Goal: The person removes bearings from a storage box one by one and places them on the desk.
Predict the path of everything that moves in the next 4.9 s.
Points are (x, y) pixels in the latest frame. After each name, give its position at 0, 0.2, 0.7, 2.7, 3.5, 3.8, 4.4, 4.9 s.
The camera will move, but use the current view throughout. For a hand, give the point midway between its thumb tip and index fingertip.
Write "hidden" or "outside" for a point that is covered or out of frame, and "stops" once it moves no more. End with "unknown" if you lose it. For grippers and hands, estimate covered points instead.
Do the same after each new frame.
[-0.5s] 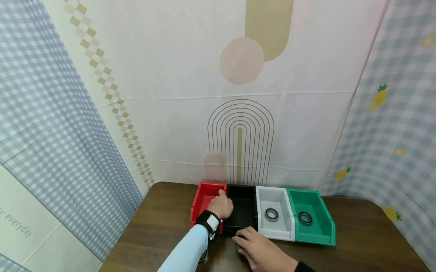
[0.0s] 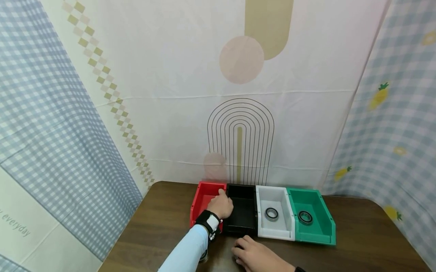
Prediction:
left hand: (227, 194) (227, 194) (228, 194) (227, 195) (233, 204) (232, 228) (238, 242) (243, 242)

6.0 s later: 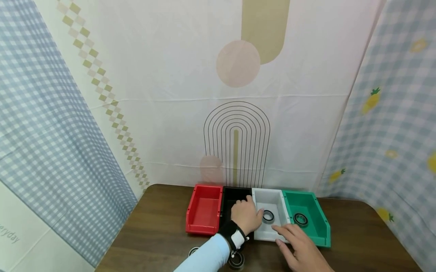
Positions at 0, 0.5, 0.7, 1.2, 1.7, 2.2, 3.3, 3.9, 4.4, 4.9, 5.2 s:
right hand: (275, 233) (271, 231) (269, 231) (269, 230) (271, 231) (269, 230) (272, 226) (271, 218) (267, 214) (265, 217) (266, 219)

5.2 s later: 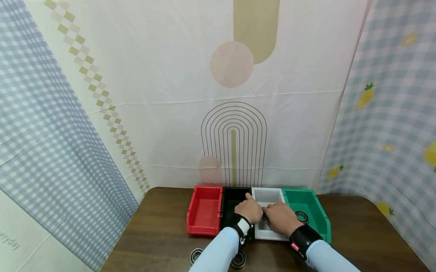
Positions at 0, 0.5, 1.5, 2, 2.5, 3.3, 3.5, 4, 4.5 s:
steel ball bearing with black seal: (267, 216) (266, 216) (266, 216) (266, 216) (267, 215) (272, 231) (272, 238) (272, 244) (273, 249)
right hand: (267, 217) (269, 217) (269, 217) (268, 214) (267, 212) (268, 231) (269, 237) (268, 243) (268, 249)

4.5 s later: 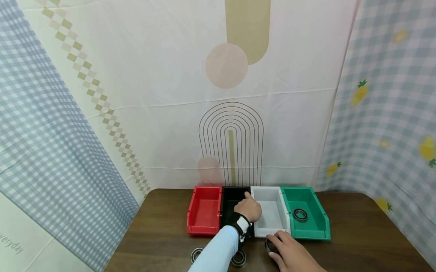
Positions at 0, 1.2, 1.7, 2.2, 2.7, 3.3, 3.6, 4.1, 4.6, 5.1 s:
steel ball bearing with black seal: (272, 246) (273, 257) stops
left hand: (254, 199) (254, 199) (253, 199) (253, 198) (254, 199) (254, 198) (255, 197) (256, 207) (256, 223) (265, 227)
right hand: (267, 246) (269, 260) (269, 260) (269, 259) (269, 259) (270, 257) (273, 243) (293, 228) (307, 228) (307, 228)

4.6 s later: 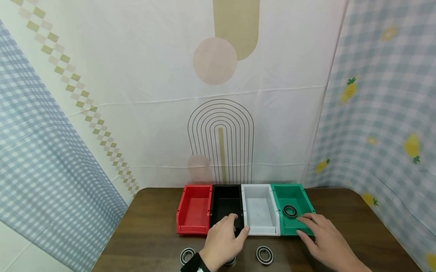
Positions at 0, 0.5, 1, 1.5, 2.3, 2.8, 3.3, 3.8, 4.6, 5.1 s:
left hand: (246, 222) (255, 226) (276, 216) (278, 200) stops
right hand: (297, 226) (297, 226) (299, 218) (300, 219) (297, 223) (294, 225) (292, 222) (292, 221) (288, 209) (284, 211)

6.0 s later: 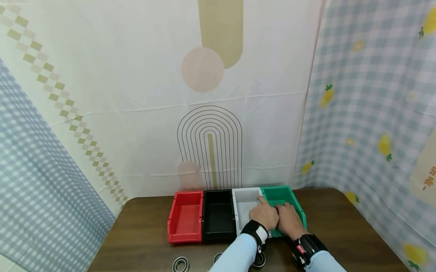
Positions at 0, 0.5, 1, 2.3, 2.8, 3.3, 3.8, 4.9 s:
steel ball bearing with black seal: (278, 212) (278, 213) (278, 213) (284, 216) (287, 225) (287, 232) (290, 243) (294, 255)
right hand: (276, 215) (276, 212) (275, 210) (282, 213) (283, 223) (282, 228) (284, 242) (289, 259)

